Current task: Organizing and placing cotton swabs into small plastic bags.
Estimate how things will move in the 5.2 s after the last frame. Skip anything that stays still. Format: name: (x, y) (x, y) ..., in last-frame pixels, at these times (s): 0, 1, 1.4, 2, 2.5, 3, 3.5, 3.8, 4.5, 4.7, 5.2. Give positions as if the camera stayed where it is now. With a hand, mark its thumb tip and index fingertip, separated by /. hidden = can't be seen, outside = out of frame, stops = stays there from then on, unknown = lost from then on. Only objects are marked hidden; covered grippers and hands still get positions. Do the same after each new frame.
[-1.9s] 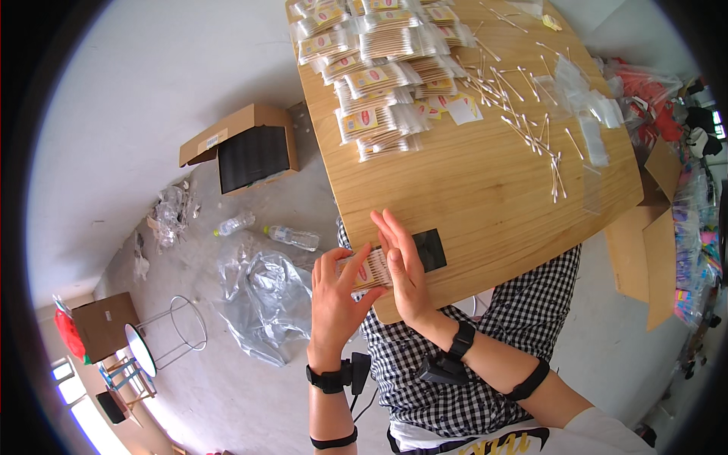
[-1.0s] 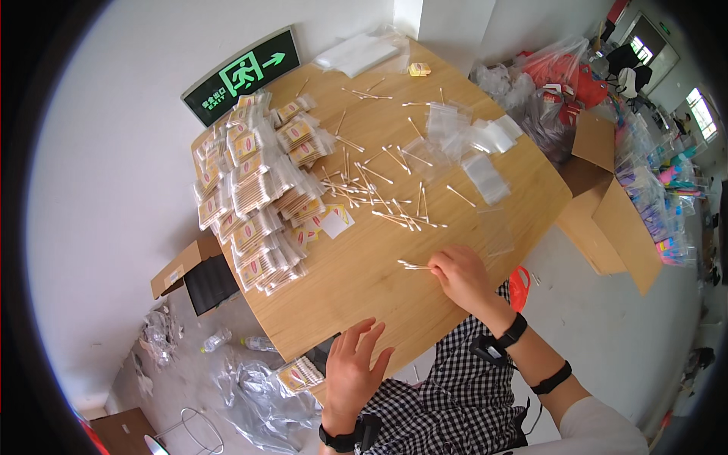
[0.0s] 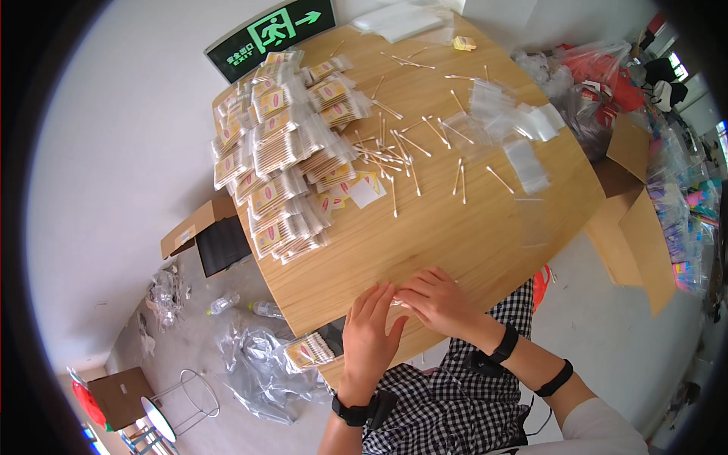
bunch of cotton swabs: (403, 301) (408, 300) (414, 288) (409, 285) (405, 283) (398, 289) stops
left hand: (398, 316)/(387, 286) (401, 313)/(382, 280) (447, 310)/(404, 273) unknown
right hand: (406, 305)/(400, 295) (408, 263)/(404, 260) (456, 273)/(451, 264) (452, 295)/(449, 285) (455, 298)/(456, 295) (470, 254)/(468, 251) (427, 278)/(421, 274) (420, 309)/(415, 299) (428, 321)/(428, 309) (424, 327)/(427, 324) (419, 311)/(424, 307)

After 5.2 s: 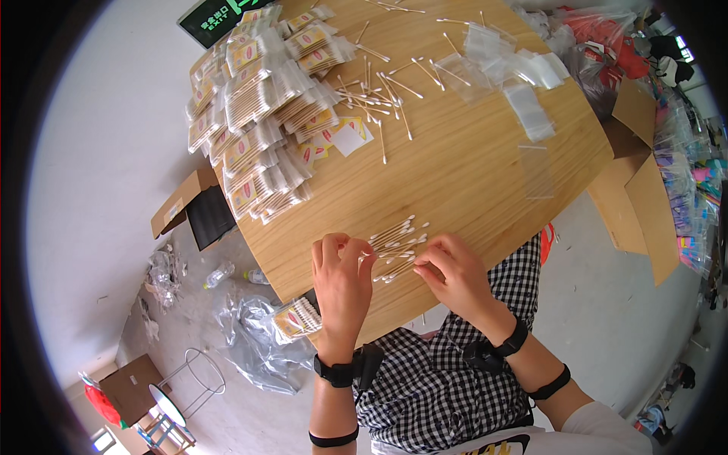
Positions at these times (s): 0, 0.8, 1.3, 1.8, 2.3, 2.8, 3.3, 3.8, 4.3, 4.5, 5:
bunch of cotton swabs: (396, 245) (393, 245) (393, 245) (393, 245) (394, 245) (405, 238) (398, 259) (398, 259) (398, 259) (406, 255) (399, 258)
left hand: (370, 258)/(366, 249) (377, 294)/(373, 289) (397, 307)/(395, 298) (422, 347)/(420, 345) (388, 284)/(373, 264) (441, 262)/(385, 219) (345, 291)/(316, 255) (346, 281)/(324, 239) (368, 280)/(340, 234) (437, 276)/(373, 236) (338, 287)/(317, 246)
right hand: (418, 268)/(424, 263) (421, 284)/(414, 277) (436, 291)/(428, 286) (436, 286)/(431, 280) (414, 260)/(423, 251) (448, 243)/(454, 228) (454, 234)/(432, 205) (447, 237)/(428, 200) (447, 240)/(420, 204) (472, 233)/(442, 196) (453, 237)/(427, 200)

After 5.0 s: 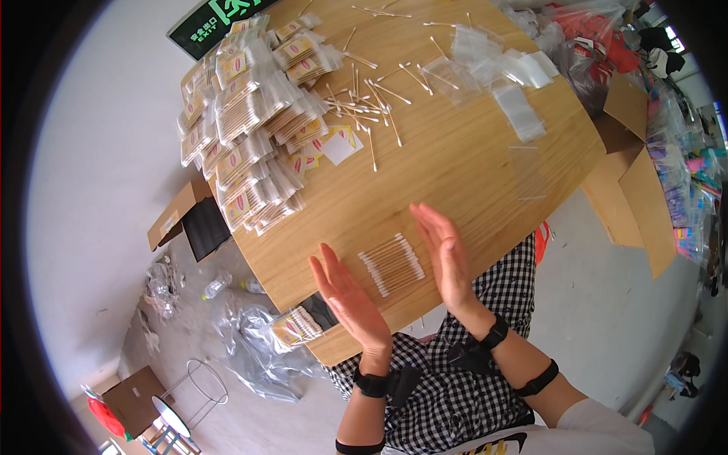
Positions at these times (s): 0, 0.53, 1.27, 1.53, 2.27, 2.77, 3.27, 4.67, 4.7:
bunch of cotton swabs: (391, 265) (392, 266) (400, 263) (400, 261) hidden hidden hidden (406, 262) (406, 262)
left hand: (332, 296)/(311, 256) (345, 286)/(329, 235) (446, 288)/(388, 246) (444, 284)/(390, 244) unknown
right hand: (444, 243)/(417, 207) (424, 241)/(393, 207) (442, 252)/(432, 261) (436, 265)/(435, 274) (434, 259)/(430, 270) (434, 257)/(427, 264) (435, 255)/(424, 259) (429, 239)/(417, 245) (429, 239)/(417, 244)

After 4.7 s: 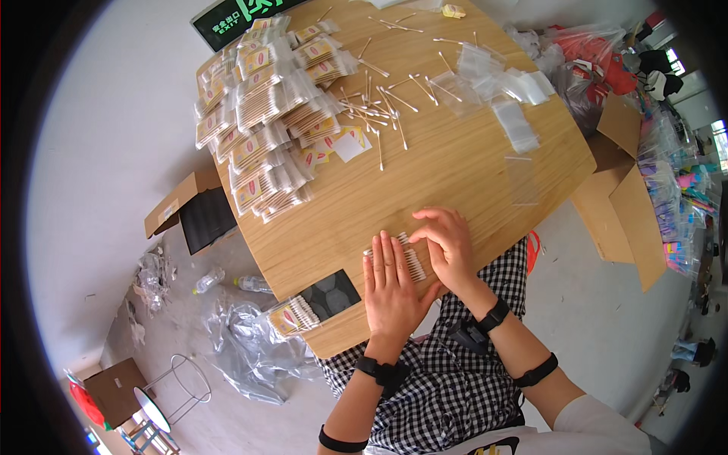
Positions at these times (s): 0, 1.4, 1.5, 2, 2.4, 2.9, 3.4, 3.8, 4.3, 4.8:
small plastic bag of swabs with yellow label: (293, 317) (293, 317) (293, 317) (293, 317) (307, 309) (306, 307) (301, 310) (297, 313) (292, 318) (292, 318)
bunch of cotton swabs: (405, 259) (391, 279) (391, 281) (390, 280) (334, 294) (324, 300) (314, 306) hidden hidden hidden
right hand: (428, 238)/(417, 243) (396, 238)/(393, 203) (381, 248)/(374, 212) (384, 251)/(367, 217) (330, 262)/(312, 231) (319, 269)/(301, 238) (308, 276)/(290, 245) (272, 300)/(264, 267) (350, 257)/(347, 221) (401, 213)/(400, 191)

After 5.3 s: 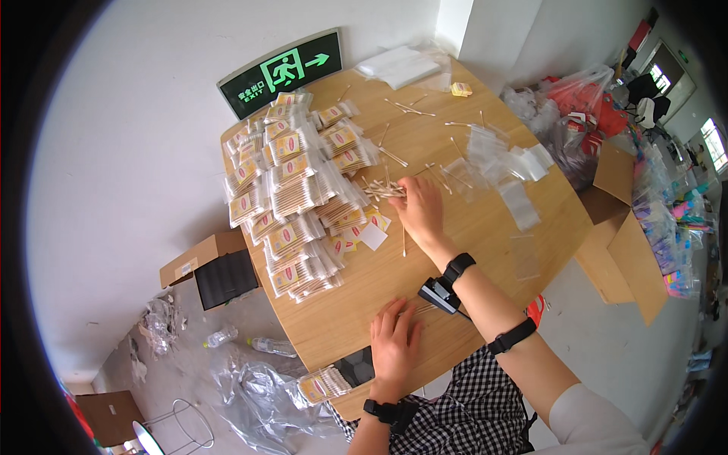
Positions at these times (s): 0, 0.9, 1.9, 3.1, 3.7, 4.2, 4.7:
bunch of cotton swabs: (388, 190) (405, 317) (396, 328) (408, 315) (410, 320) (408, 317) (420, 324)
left hand: (417, 325)/(412, 308) (413, 327)/(370, 286) (389, 359)/(364, 329) (412, 336)/(387, 305) (433, 341)/(390, 309) (431, 331)/(381, 304) (442, 335)/(396, 306)
right hand: (389, 202)/(403, 185) (425, 310)/(419, 306) (421, 321)/(412, 309) (424, 322)/(415, 300) (456, 271)/(454, 268) (433, 294)/(431, 275) (447, 305)/(444, 288)

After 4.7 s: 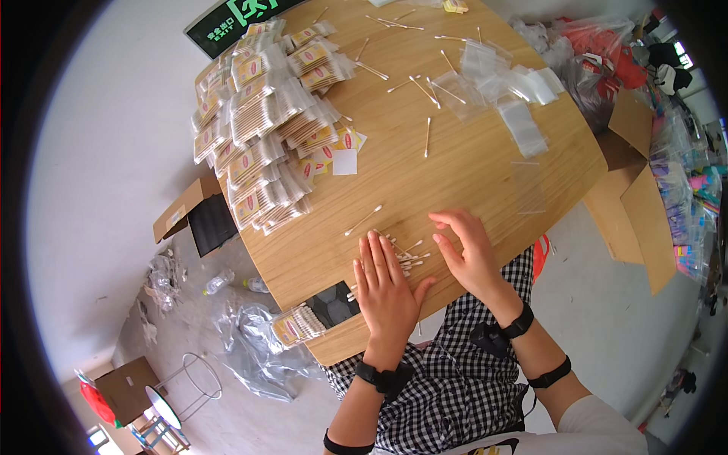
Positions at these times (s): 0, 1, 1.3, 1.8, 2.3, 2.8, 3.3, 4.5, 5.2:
bunch of cotton swabs: (403, 258) (371, 260) (383, 255) (398, 255) (389, 263) (388, 261) (381, 263) (401, 252) (402, 267)
single cotton swab: hidden hidden hidden (408, 198) (422, 168) stops
left hand: (433, 272)/(379, 236) (437, 299)/(391, 260) (442, 305)/(395, 266) (442, 314)/(400, 277) (444, 325)/(406, 288) (440, 326)/(399, 290) (437, 330)/(401, 295) (429, 282)/(379, 242) (432, 288)/(388, 247)
right hand: (436, 237)/(433, 216) (394, 251)/(390, 244) (401, 250)/(402, 247) (415, 202)/(414, 200) (414, 266)/(415, 262) (412, 277)/(407, 273) (392, 285)/(384, 280) (411, 227)/(406, 221) (436, 244)/(429, 235)

